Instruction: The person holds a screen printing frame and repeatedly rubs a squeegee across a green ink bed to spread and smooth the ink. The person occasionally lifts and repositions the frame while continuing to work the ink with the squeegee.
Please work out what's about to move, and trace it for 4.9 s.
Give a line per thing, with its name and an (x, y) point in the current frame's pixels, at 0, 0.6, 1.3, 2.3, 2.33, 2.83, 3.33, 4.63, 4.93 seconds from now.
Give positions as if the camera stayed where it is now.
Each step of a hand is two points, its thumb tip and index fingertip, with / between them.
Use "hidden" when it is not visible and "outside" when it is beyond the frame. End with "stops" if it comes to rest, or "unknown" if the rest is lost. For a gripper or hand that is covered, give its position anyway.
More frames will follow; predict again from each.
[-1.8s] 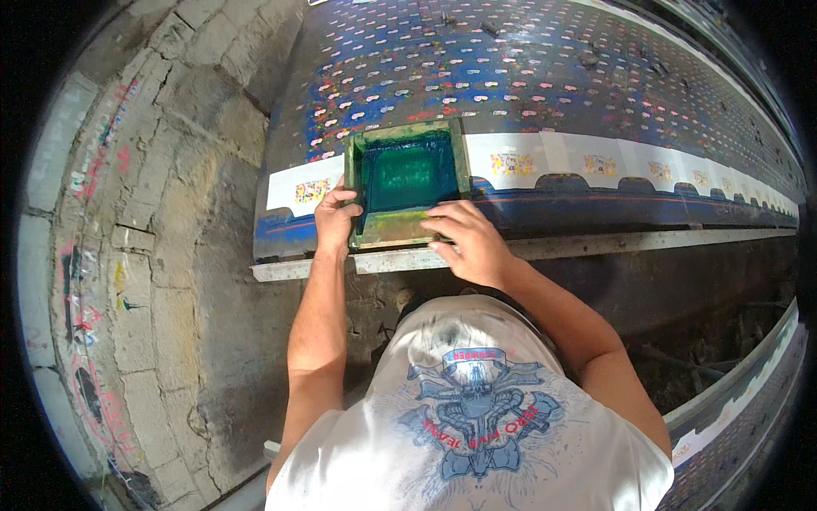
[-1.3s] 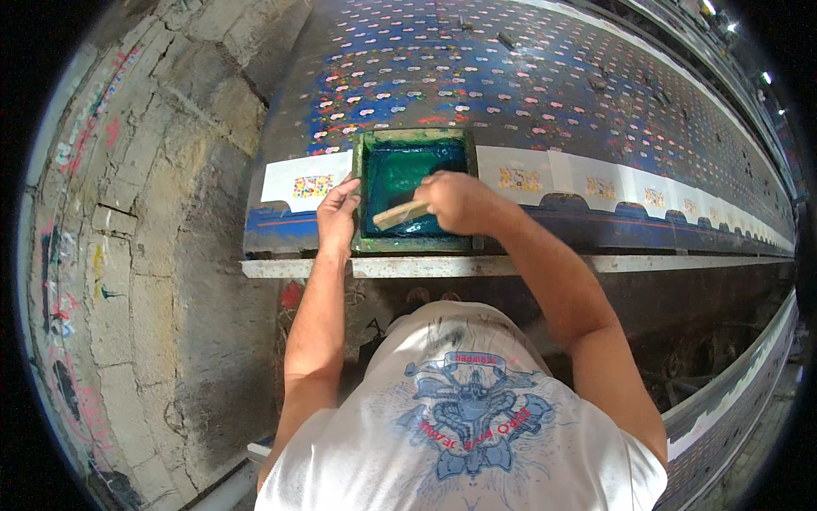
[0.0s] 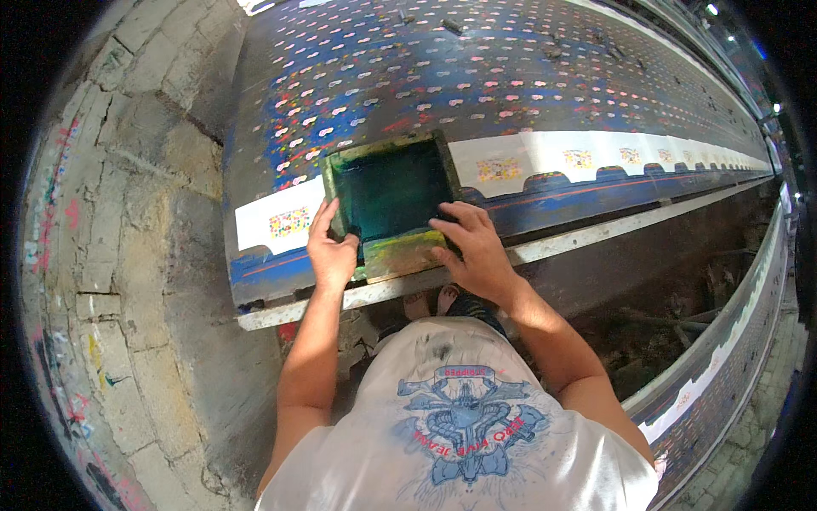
wooden screen printing frame with green ink: (396, 202) (474, 182) (486, 183) (503, 186) (503, 187) (500, 181) (494, 179) (576, 170) (564, 169)
wooden squeegee: (403, 255) (492, 230) (519, 227) (488, 146) (488, 147) (506, 204) (523, 226) (596, 212) (600, 209)
left hand: (347, 235)/(336, 201) (423, 216)/(427, 192) (442, 219)/(443, 198) (442, 213)/(445, 188) (442, 213)/(445, 188) (442, 205)/(445, 181) (451, 211)/(445, 176) (537, 197)/(542, 178) (533, 200)/(536, 179)
right hand: (437, 253)/(436, 222) (535, 218)/(534, 199) (554, 235)/(550, 211) (513, 152)/(492, 143) (513, 154)/(491, 144) (528, 212)/(505, 201) (539, 227)/(533, 198) (620, 196)/(614, 181) (627, 204)/(625, 185)

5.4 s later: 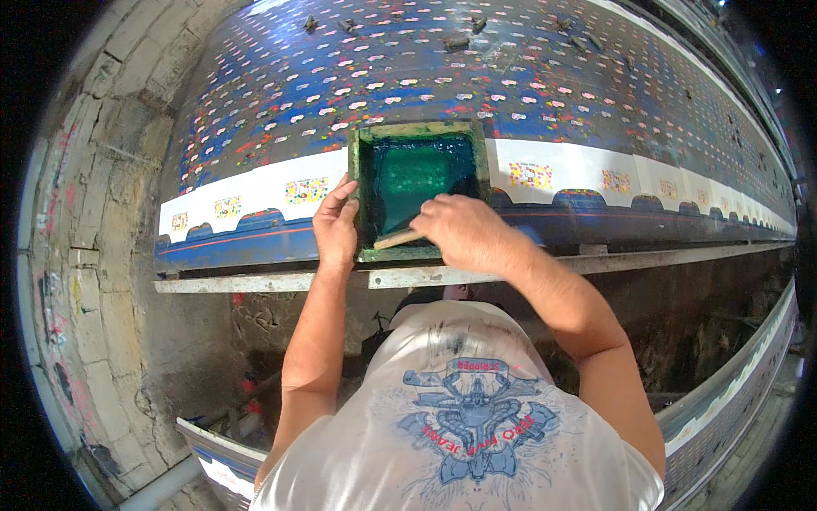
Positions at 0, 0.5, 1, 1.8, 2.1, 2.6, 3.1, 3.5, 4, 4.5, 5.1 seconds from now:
wooden screen printing frame with green ink: (419, 189) (424, 192) (422, 188) (488, 184) (527, 187) (531, 187) (521, 187) (525, 186) (530, 190) (533, 187) (572, 184)
wooden squeegee: (407, 235) (413, 152) (412, 236) (493, 242) (533, 242) (536, 241) (544, 240) (533, 217) (531, 171) (537, 237) (580, 239)
left hand: (355, 204)/(355, 181) (352, 208)/(360, 181) (360, 208)/(363, 179) (429, 209)/(439, 184) (473, 211)/(482, 189) (475, 211)/(480, 189) (468, 212)/(472, 189) (477, 210)/(477, 198) (482, 212)/(484, 210) (483, 214)/(489, 210) (518, 206)/(524, 204)
right hand: (439, 240)/(425, 232) (442, 159)/(418, 146) (439, 255)/(414, 232) (550, 225)/(549, 206) (584, 224)/(583, 207) (588, 228)/(587, 208) (548, 264)/(541, 242) (556, 220)/(544, 211) (560, 183)/(533, 165) (555, 255)/(538, 231) (615, 235)/(616, 216)

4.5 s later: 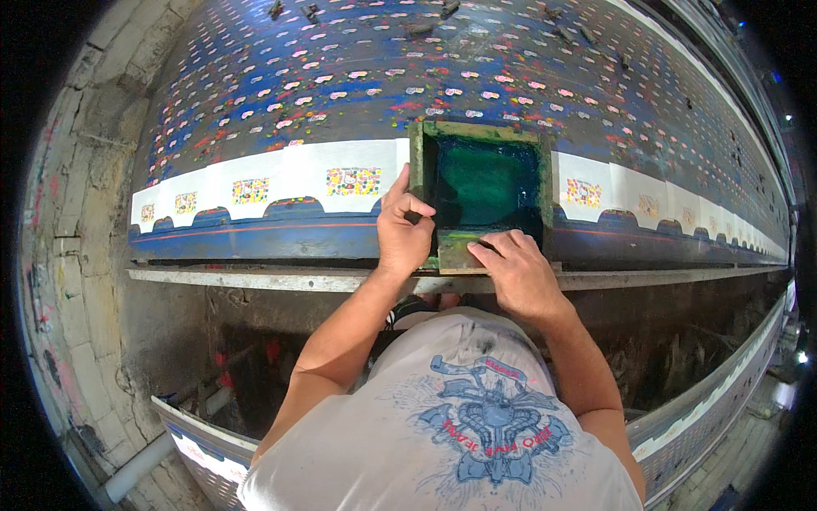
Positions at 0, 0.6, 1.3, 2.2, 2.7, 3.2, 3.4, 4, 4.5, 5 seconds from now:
wooden screen printing frame with green ink: (483, 193) (527, 193) (583, 205) (565, 201) (576, 208) (576, 207) (577, 204) (606, 206) (644, 214) (648, 217)
wooden squeegee: (474, 252) (536, 255) (593, 258) (596, 256) (595, 165) (588, 220) (590, 247) (617, 261) (654, 260) (658, 261)
left hand: (426, 218)/(429, 216) (463, 213)/(468, 212) (524, 220)/(529, 215) (519, 220)/(524, 212) (524, 203)/(531, 192) (527, 206)/(530, 198) (531, 211)/(535, 196) (552, 224)/(564, 211) (603, 227)/(611, 215) (601, 228)/(607, 215)
right hand: (494, 271)/(477, 245) (573, 252)/(577, 231) (620, 264)/(623, 243) (596, 264)/(592, 257) (602, 173)/(591, 159) (604, 233)/(587, 217) (600, 262)/(588, 243) (635, 259)/(641, 240) (667, 260)/(673, 244) (670, 267)/(675, 253)

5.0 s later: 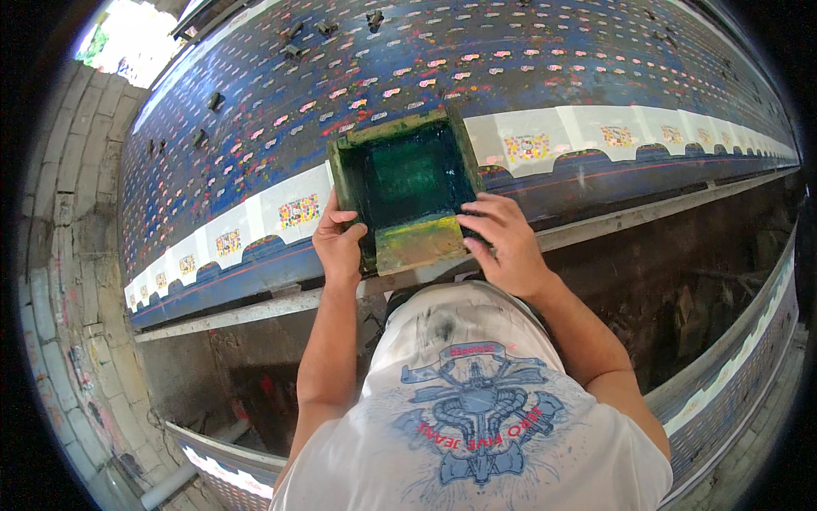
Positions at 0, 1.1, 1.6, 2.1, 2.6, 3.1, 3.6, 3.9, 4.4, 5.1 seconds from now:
wooden screen printing frame with green ink: (407, 189) (416, 192) (415, 189) (410, 184) (504, 161) (526, 159) (520, 161) (520, 160) (523, 161) (528, 159)
wooden squeegee: (419, 245) (396, 160) (407, 240) (424, 245) (526, 218) (550, 213) (549, 212) (544, 211) (518, 133) (538, 181)
left hand: (362, 227)/(353, 213) (363, 212)/(351, 192) (368, 216)/(357, 194) (365, 227)/(360, 204) (456, 200)/(455, 180) (478, 195)/(474, 176) (480, 196)/(476, 177) (478, 196)/(473, 184) (477, 190)/(474, 185) (481, 183)/(478, 166)
right hand: (468, 243)/(460, 220) (423, 161)/(399, 154) (431, 252)/(410, 235) (476, 232)/(477, 205) (569, 212)/(570, 187) (589, 207)/(590, 183) (576, 220)/(578, 195) (562, 226)/(549, 209) (546, 132)/(530, 124) (568, 190)/(542, 176)

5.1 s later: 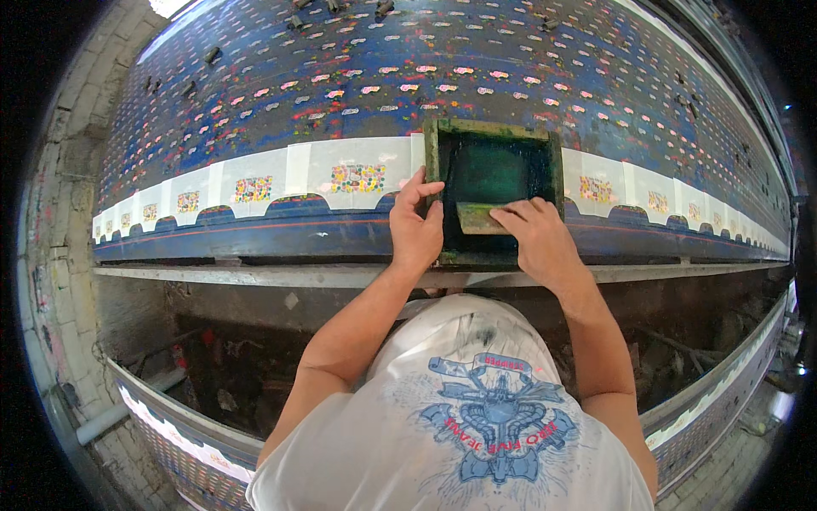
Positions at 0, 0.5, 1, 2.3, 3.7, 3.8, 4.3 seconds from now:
wooden screen printing frame with green ink: (493, 192) (490, 191) (573, 197) (583, 202) (612, 205) (632, 204) (653, 211)
wooden squeegee: (492, 218) (496, 249) (580, 253) (604, 210) (619, 258) (638, 255) (660, 255)
left hand: (437, 203)/(438, 185) (428, 216)/(433, 191) (519, 220)/(525, 202) (540, 210)/(537, 187) (559, 223)/(564, 192) (586, 221)/(591, 193) (611, 226)/(614, 205)
right hand: (522, 234)/(498, 213) (510, 270)/(516, 241) (611, 262)/(619, 239) (615, 216)/(608, 206) (642, 264)/(647, 245) (657, 263)/(662, 244) (676, 268)/(682, 250)

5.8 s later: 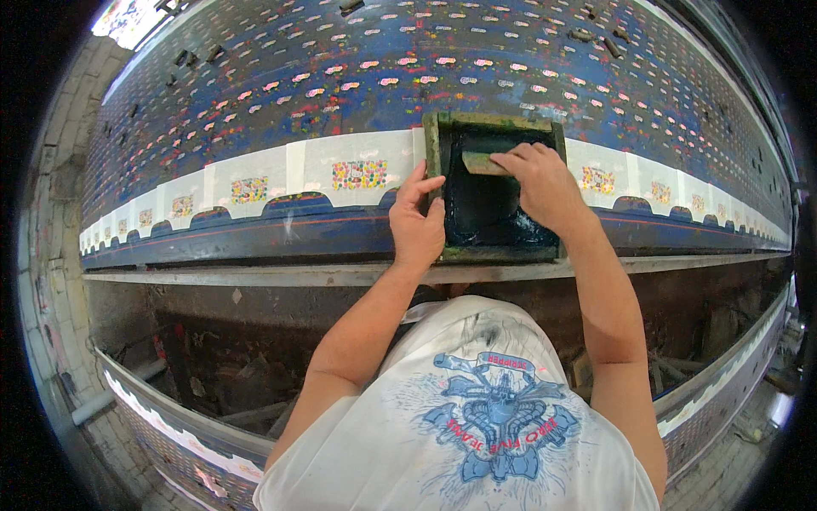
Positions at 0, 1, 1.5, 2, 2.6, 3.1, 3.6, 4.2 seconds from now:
wooden screen printing frame with green ink: (494, 188) (542, 179) (596, 192) (598, 192) (585, 191) (589, 195) (588, 194) (601, 190)
wooden squeegee: (493, 164) (553, 243) (606, 248) (608, 247) (603, 243) (599, 160) (598, 211) (602, 246)
left hand: (439, 201)/(441, 178) (476, 202)/(482, 175) (538, 211)/(543, 190) (538, 214)/(542, 193) (542, 213)/(546, 199) (546, 212)/(551, 202) stops
right hand: (526, 178)/(499, 157) (586, 257)/(593, 232) (630, 268)/(636, 245) (630, 264)/(640, 245) (610, 258)/(606, 243) (616, 170)/(605, 156) (612, 222)/(601, 207) (626, 250)/(636, 227)

